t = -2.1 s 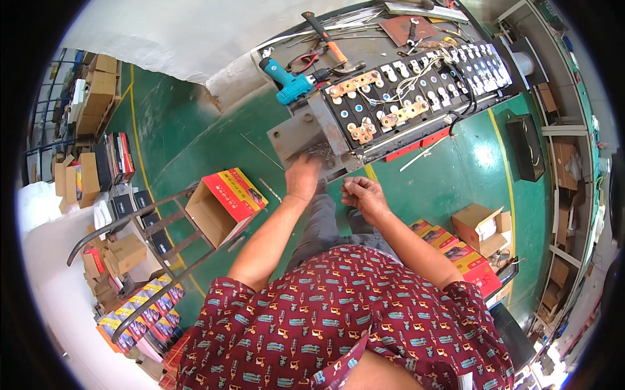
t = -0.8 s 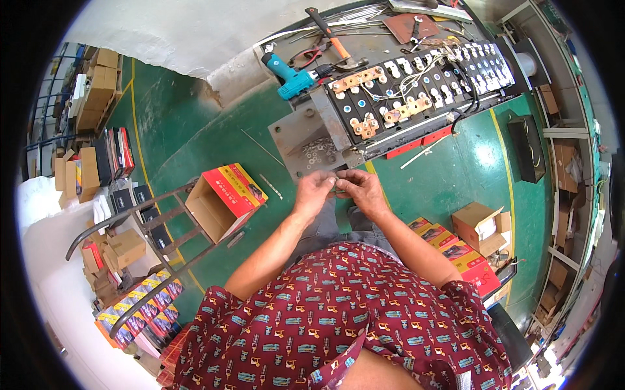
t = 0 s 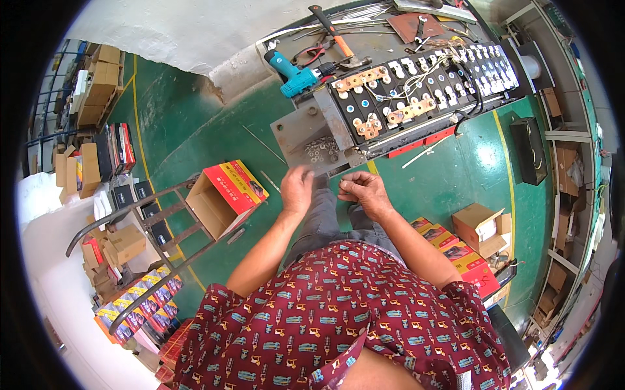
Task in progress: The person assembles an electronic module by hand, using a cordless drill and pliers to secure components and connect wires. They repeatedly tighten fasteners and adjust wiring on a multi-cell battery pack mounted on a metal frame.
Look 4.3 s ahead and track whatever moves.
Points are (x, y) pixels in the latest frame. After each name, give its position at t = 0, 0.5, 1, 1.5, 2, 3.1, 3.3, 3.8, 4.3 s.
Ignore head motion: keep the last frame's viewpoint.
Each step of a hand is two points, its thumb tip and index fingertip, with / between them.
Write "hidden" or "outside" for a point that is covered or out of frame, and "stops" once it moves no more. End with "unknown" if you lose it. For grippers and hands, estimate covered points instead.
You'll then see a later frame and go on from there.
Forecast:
teal cordless drill: (294, 79) (294, 79) (294, 79) (294, 79) (294, 79) (294, 79) (294, 79) (306, 85) (287, 91)
small metal bolt: (342, 179) (343, 177) (351, 178) (387, 138) hidden hidden hidden hidden hidden
left hand: (311, 174)/(310, 168) (331, 174)/(330, 173) (344, 181)/(348, 175) (377, 142)/(379, 134) (380, 120)/(386, 115) (379, 126)/(384, 116) (353, 100)/(361, 86) (289, 85)/(309, 71) (271, 88)/(288, 73)
right hand: (344, 183)/(343, 182) (347, 182)/(345, 179) (356, 180)/(353, 177) (395, 153)/(390, 143) (404, 120)/(404, 108) (405, 122)/(406, 108) (416, 133)/(421, 119) (420, 201)/(424, 195) (319, 172)/(321, 167)

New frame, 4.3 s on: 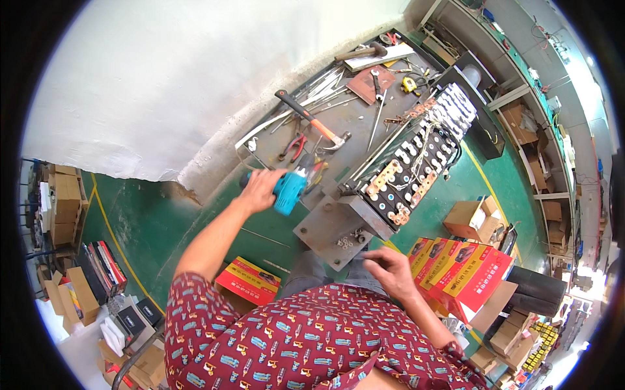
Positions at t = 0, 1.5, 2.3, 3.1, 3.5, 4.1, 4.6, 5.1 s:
teal cordless drill: (287, 189) (281, 282) hidden hidden (362, 278) (445, 239) (425, 268) (432, 259)
red-handled needle-nose pliers: (295, 146) (478, 206) (475, 127) (476, 122) (489, 172) (486, 256) (480, 275) (488, 252)
left hand: (272, 192)/(286, 173) (308, 247)/(302, 235) (365, 268)/(354, 260) (367, 279)/(354, 271) (369, 296)/(361, 281) (475, 245)/(464, 225) (457, 265)/(445, 247) (460, 248)/(445, 230)
right hand: (367, 261)/(365, 255) (445, 226)/(420, 215) (469, 139)/(468, 134) (471, 133)/(471, 127) (484, 189)/(477, 184) (480, 270)/(474, 272) (471, 281)/(466, 284) (474, 261)/(466, 263)

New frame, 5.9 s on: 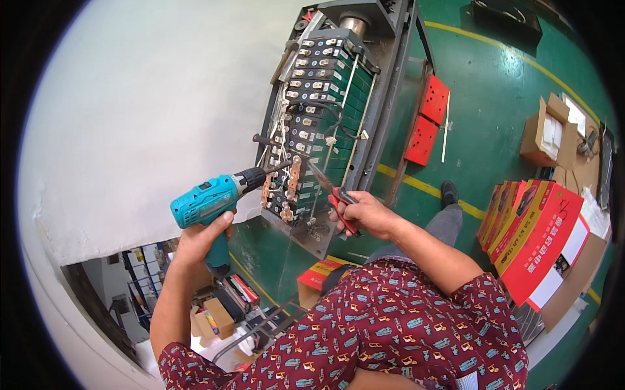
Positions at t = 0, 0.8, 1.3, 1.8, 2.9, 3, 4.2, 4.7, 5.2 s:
teal cordless drill: (210, 202) (213, 177) (208, 173) (206, 170) stops
red-handled needle-nose pliers: (335, 194) (319, 195) (314, 197) (310, 198) (315, 197) (315, 197) (318, 196) stops
left hand: (231, 217)/(229, 204) (234, 191)/(228, 187) (227, 187)/(222, 185) (226, 183)/(220, 184) (222, 185)/(217, 187) stops
right hand: (343, 213)/(339, 211) (322, 209)/(317, 208) (314, 210)/(308, 208) (310, 212)/(305, 214) (317, 214)/(315, 218) (318, 215)/(315, 219) (321, 213)/(317, 214) (326, 212)/(318, 212) (323, 210)/(320, 210)

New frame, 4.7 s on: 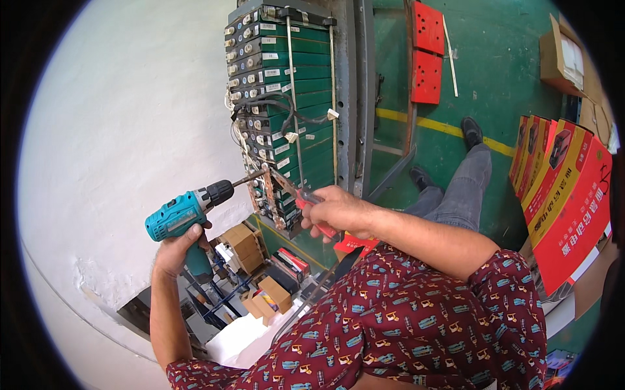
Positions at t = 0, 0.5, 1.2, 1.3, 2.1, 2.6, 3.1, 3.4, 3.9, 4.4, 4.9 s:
right hand: (310, 218)/(305, 216) (308, 214)/(307, 212) (301, 220)/(302, 220) (302, 219)/(301, 219) (298, 215)/(298, 216) (303, 221)/(300, 217) (303, 220)/(299, 217) (301, 212)/(304, 217) (303, 217)/(305, 220) (307, 217)/(309, 217) (311, 212)/(311, 216)

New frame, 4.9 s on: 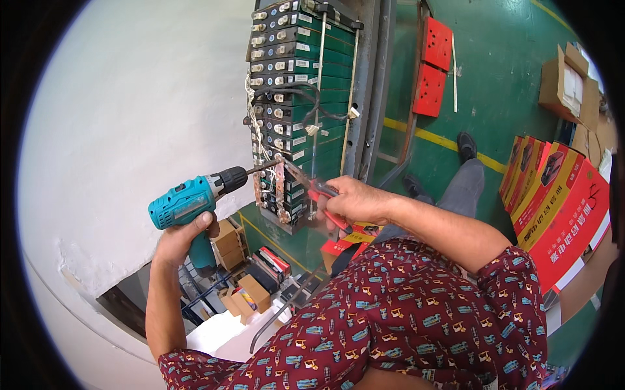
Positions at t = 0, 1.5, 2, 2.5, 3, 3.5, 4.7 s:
teal cordless drill: (187, 203) (267, 209) (276, 175) (271, 191) (214, 271) (240, 297) (200, 233)
red-handled needle-nose pliers: (316, 190) outside outside outside (301, 246) (313, 294) (315, 221)
left hand: (212, 217)/(211, 213) (290, 216)/(293, 194) (298, 168)/(310, 164) (315, 184)/(308, 160) (227, 256)/(217, 237) (257, 294)/(243, 275) (220, 247)/(218, 231)
right hand: (322, 206)/(322, 210) outside outside outside (336, 267)/(307, 258) (338, 311)/(326, 311) (321, 237)/(317, 233)

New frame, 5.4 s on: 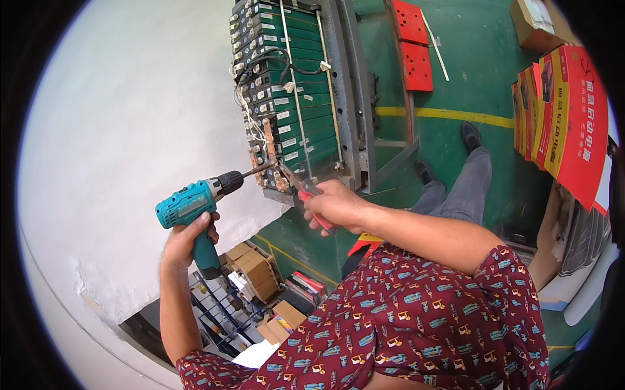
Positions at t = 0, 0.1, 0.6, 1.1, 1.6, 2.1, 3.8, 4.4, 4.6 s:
teal cordless drill: (190, 204) (190, 203) (189, 203) (190, 204) (190, 203) (191, 203) (216, 244) (286, 153) (298, 148)
red-handled needle-nose pliers: (304, 191) (302, 192) (301, 192) (300, 196) (299, 195) (301, 195) (476, 82) (483, 94) (442, 87)
left hand: (209, 214)/(210, 205) (208, 213)/(210, 205) (208, 211)/(208, 209) (210, 213)/(210, 209) (210, 212)/(210, 207) (211, 211)/(210, 210) (222, 232)/(221, 225) (295, 163)/(285, 163) (305, 159)/(296, 157)
right hand: (306, 205)/(305, 206) (304, 205)/(303, 207) (302, 205)/(300, 208) (300, 209)/(299, 211) (301, 208)/(298, 209) (304, 208)/(303, 212) (482, 104)/(482, 101) (491, 120)/(491, 118) (455, 125)/(452, 118)

